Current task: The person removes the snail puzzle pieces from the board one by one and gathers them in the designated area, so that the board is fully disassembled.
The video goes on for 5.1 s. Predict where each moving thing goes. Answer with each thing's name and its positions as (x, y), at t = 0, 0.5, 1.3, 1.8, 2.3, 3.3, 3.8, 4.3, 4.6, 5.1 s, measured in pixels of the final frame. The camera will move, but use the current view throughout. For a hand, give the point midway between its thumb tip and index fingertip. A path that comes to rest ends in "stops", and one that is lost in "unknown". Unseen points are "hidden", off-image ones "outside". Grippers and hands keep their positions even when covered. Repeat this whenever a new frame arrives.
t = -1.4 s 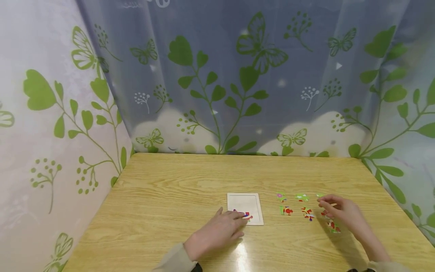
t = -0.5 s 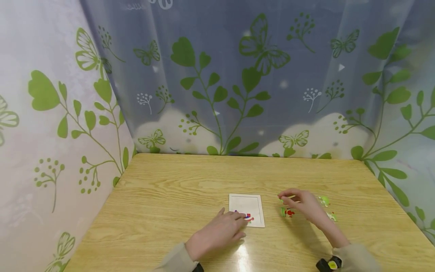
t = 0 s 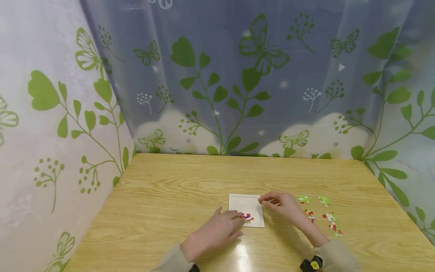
striped snail shell puzzle piece: (247, 218) (247, 218) (245, 218) (244, 217) (244, 217) (277, 202) (295, 204) (313, 213) (313, 226) (313, 228)
right hand: (258, 198) (248, 205) (244, 209) (244, 209) (245, 212) (271, 197) (289, 199) (304, 208) (307, 218) (308, 221)

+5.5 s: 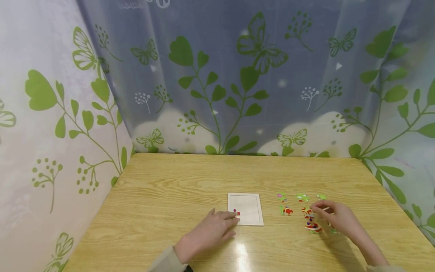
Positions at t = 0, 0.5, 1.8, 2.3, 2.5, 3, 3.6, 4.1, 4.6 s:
green and red corner puzzle piece: (235, 215) (235, 215) (235, 215) (235, 215) (235, 215) (235, 214) (240, 208) (258, 204) (278, 208)
right hand: (306, 204) (291, 192) (244, 197) (236, 202) (234, 203) (233, 204) (238, 200) (256, 196) (273, 199)

